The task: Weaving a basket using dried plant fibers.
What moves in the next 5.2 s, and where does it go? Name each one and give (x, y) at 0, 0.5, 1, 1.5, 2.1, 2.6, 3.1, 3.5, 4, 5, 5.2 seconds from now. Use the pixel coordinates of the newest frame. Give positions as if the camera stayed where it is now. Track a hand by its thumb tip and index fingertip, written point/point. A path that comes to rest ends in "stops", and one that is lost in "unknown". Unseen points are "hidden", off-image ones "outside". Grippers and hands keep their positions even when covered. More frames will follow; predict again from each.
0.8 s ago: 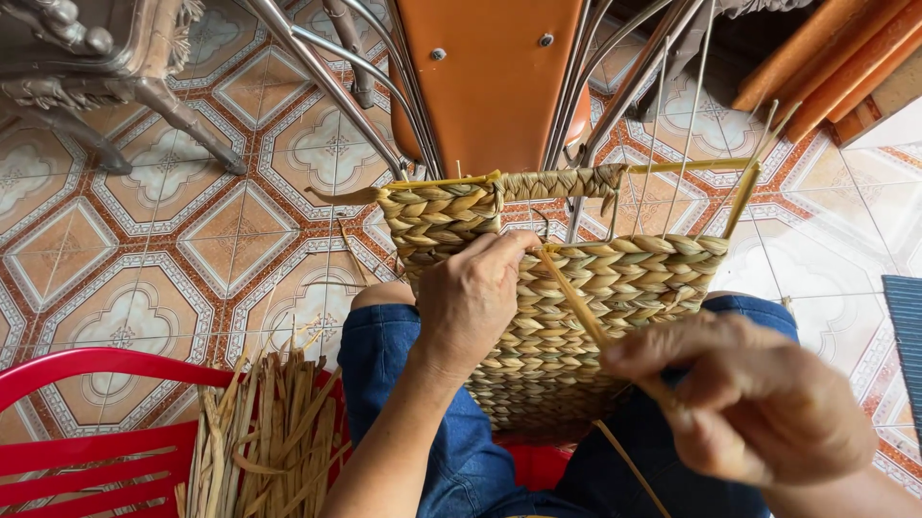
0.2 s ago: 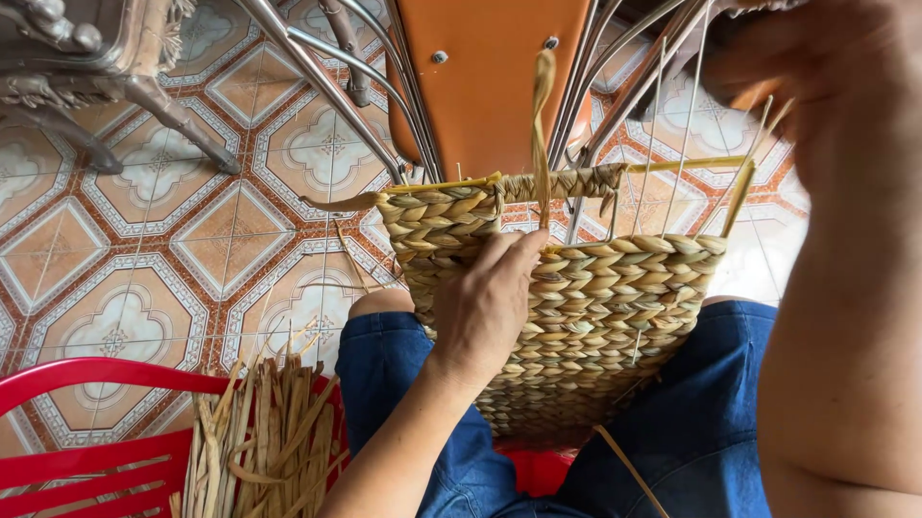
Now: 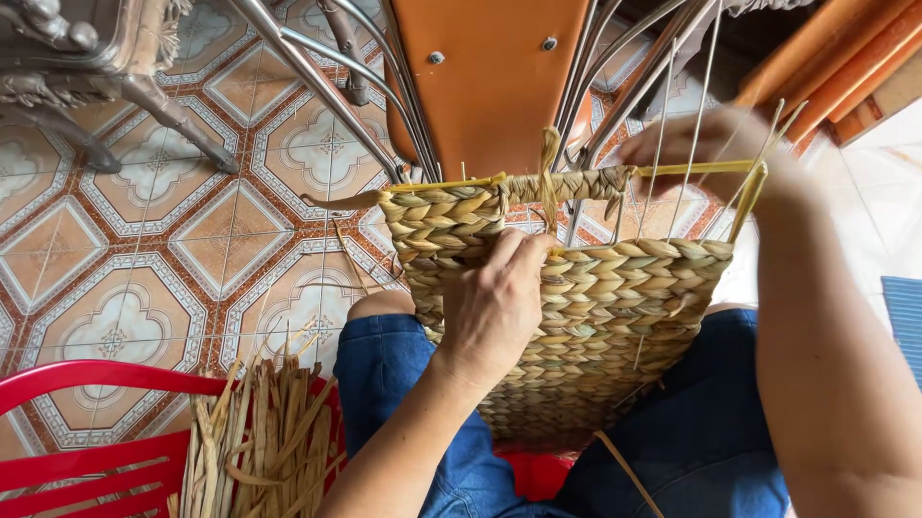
dried fiber strand: (549, 180) (553, 208) (569, 200) (560, 190) (581, 174) (552, 225) (552, 235) (545, 221) (536, 250) (662, 228) (602, 187)
left hand: (536, 258)/(545, 241) (513, 258)/(512, 245) (515, 273)/(533, 262) (517, 278)/(538, 255) (518, 280)/(534, 259) (520, 284)/(529, 262) (521, 283)/(532, 265) (536, 268)/(522, 262) (521, 289)/(507, 290) (501, 263)/(538, 244) (524, 271)/(560, 238)
right hand: (665, 157)/(641, 147) (562, 173)/(550, 185) (586, 154)/(577, 122) (583, 158)/(570, 161) (593, 117)/(572, 120) (555, 244)/(530, 235) (552, 251)/(523, 240) (542, 248)/(518, 235) (765, 121)/(749, 119) (732, 215)/(711, 228) (632, 158)/(631, 143)

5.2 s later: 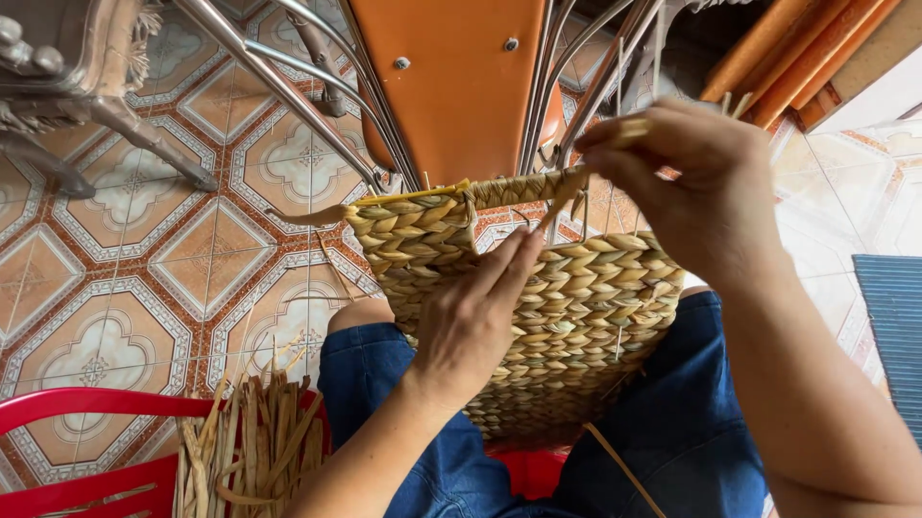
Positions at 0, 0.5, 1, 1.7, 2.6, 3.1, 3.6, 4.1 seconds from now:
woven basket panel: (533, 312) (530, 303) (524, 301) (530, 296) (526, 290) (527, 306) (522, 313) (524, 316)
dried fiber strand: (569, 190) (543, 218) (553, 176) (549, 213) (540, 214) (535, 225) (528, 286) (545, 262)
left hand: (502, 275)/(535, 241) (513, 262)/(528, 231) (524, 233)/(525, 246) (538, 249)/(532, 242) (521, 235)/(529, 237) (516, 231)/(521, 242) (519, 230)/(514, 237) (514, 246)/(528, 237)
right hand: (595, 160)/(594, 145) (568, 227)/(549, 218) (565, 146)/(562, 136) (565, 177)/(554, 172) (544, 230)/(528, 216) (559, 266)/(554, 246) (539, 356)/(545, 353) (571, 290)/(556, 280)

